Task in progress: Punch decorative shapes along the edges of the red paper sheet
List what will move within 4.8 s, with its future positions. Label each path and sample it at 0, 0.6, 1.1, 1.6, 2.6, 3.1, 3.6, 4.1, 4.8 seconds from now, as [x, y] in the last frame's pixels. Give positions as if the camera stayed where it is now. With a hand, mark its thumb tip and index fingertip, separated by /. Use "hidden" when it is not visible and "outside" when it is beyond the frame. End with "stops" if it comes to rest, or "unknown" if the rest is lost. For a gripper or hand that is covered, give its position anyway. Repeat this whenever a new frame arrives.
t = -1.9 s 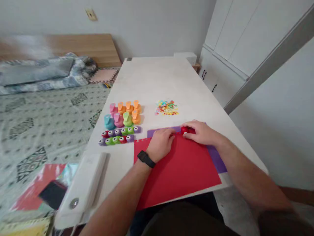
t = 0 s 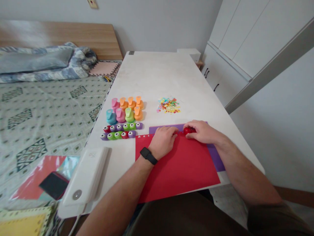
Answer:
small red craft punch: [187, 130] [187, 130] [187, 130] [186, 131] [187, 126] [189, 121] [191, 119] [192, 119] [186, 125]
left hand: [176, 135]/[178, 133] [178, 135]/[179, 133] [191, 140]/[185, 130] [189, 138]/[185, 130] [181, 135]/[179, 130] [180, 135]/[179, 129] [180, 135]/[179, 130] [179, 137]/[180, 136] [180, 138]/[180, 137]
right hand: [187, 136]/[185, 132] [186, 136]/[184, 132] [186, 136]/[184, 132] [185, 136]/[185, 133] [187, 131]/[184, 127] [189, 119]/[185, 120] [194, 113]/[188, 120] [194, 112]/[189, 120] [188, 120]/[184, 127]

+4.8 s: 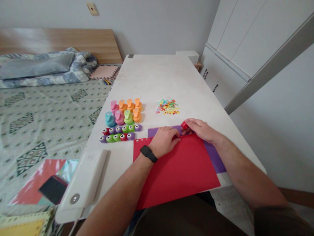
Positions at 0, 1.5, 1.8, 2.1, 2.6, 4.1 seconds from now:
small red craft punch: [185, 126] [189, 120] [186, 124] [186, 121] [189, 118] [172, 111]
right hand: [186, 121]/[183, 129] [190, 114]/[187, 120] [187, 120]/[184, 126] [188, 117]/[185, 121] [192, 113]/[188, 118] [172, 105]/[171, 113]

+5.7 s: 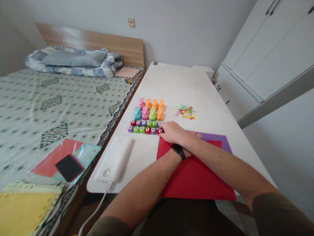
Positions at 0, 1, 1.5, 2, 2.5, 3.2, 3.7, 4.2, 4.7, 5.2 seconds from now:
red paper sheet: [193, 167] [193, 167] [193, 167] [193, 167] [193, 165] [195, 159] [194, 155] stops
left hand: [201, 142]/[199, 143] [201, 142]/[199, 143] [201, 143]/[200, 143] [202, 144]/[200, 144] [201, 143]/[200, 140] [197, 131]/[197, 132] [189, 126]/[186, 129] [189, 125]/[184, 134] [180, 116]/[183, 131] [186, 121]/[185, 133]
right hand: [160, 133]/[162, 132] [161, 133]/[163, 129] [160, 133]/[163, 127] [161, 133]/[162, 125] [182, 121]/[183, 115] [225, 123]/[212, 128] [216, 132]/[213, 134] [215, 132]/[214, 135] stops

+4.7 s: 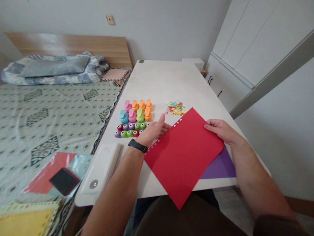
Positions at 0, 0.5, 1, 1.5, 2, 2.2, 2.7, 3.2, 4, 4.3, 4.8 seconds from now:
red paper sheet: [186, 150] [184, 152] [182, 157] [181, 162] [181, 166] [182, 167] [176, 170] [176, 173] [179, 163] [180, 162] [181, 161]
pink lever craft punch: [128, 106] [128, 106] [128, 106] [128, 106] [128, 106] [128, 106] [128, 106] [121, 100] [189, 109] [193, 112] [193, 114]
left hand: [165, 115]/[172, 129] [172, 120]/[174, 131] [176, 128]/[174, 132] [176, 131]/[174, 134] [175, 132]/[174, 136] [175, 133]/[174, 137] [174, 133]/[177, 132] [174, 132]/[176, 132] [175, 130]/[174, 134] [176, 129]/[174, 134] [176, 128]/[175, 132]
right hand: [204, 126]/[205, 129] [203, 127]/[204, 131] [201, 130]/[202, 134] [201, 120]/[200, 119] [162, 102]/[163, 98] [144, 101]/[147, 97] [120, 105]/[130, 100] [118, 101]/[122, 99] [193, 108]/[191, 103] [198, 110]/[195, 106] [197, 111]/[194, 108]

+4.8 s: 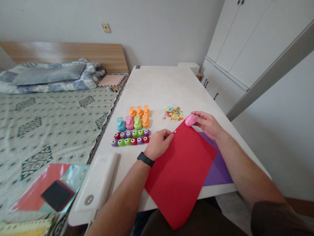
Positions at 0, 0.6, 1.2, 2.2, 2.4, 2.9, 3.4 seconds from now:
red paper sheet: [181, 168] [182, 168] [189, 153] [185, 163] [185, 163] [180, 163] [186, 159]
pink lever craft punch: [191, 120] [188, 125] [205, 113] [198, 119] [198, 119] [199, 119] [194, 123]
left hand: [174, 135]/[173, 138] [176, 137]/[176, 139] [173, 143]/[170, 142] [173, 132]/[172, 129] [176, 137]/[175, 137] [170, 142]/[173, 132] [168, 134]/[174, 128]
right hand: [195, 117]/[192, 114] [192, 123]/[188, 118] [212, 110]/[207, 108] [203, 114]/[200, 114] [203, 115]/[200, 115] [204, 114]/[200, 114] [199, 118]/[194, 118]

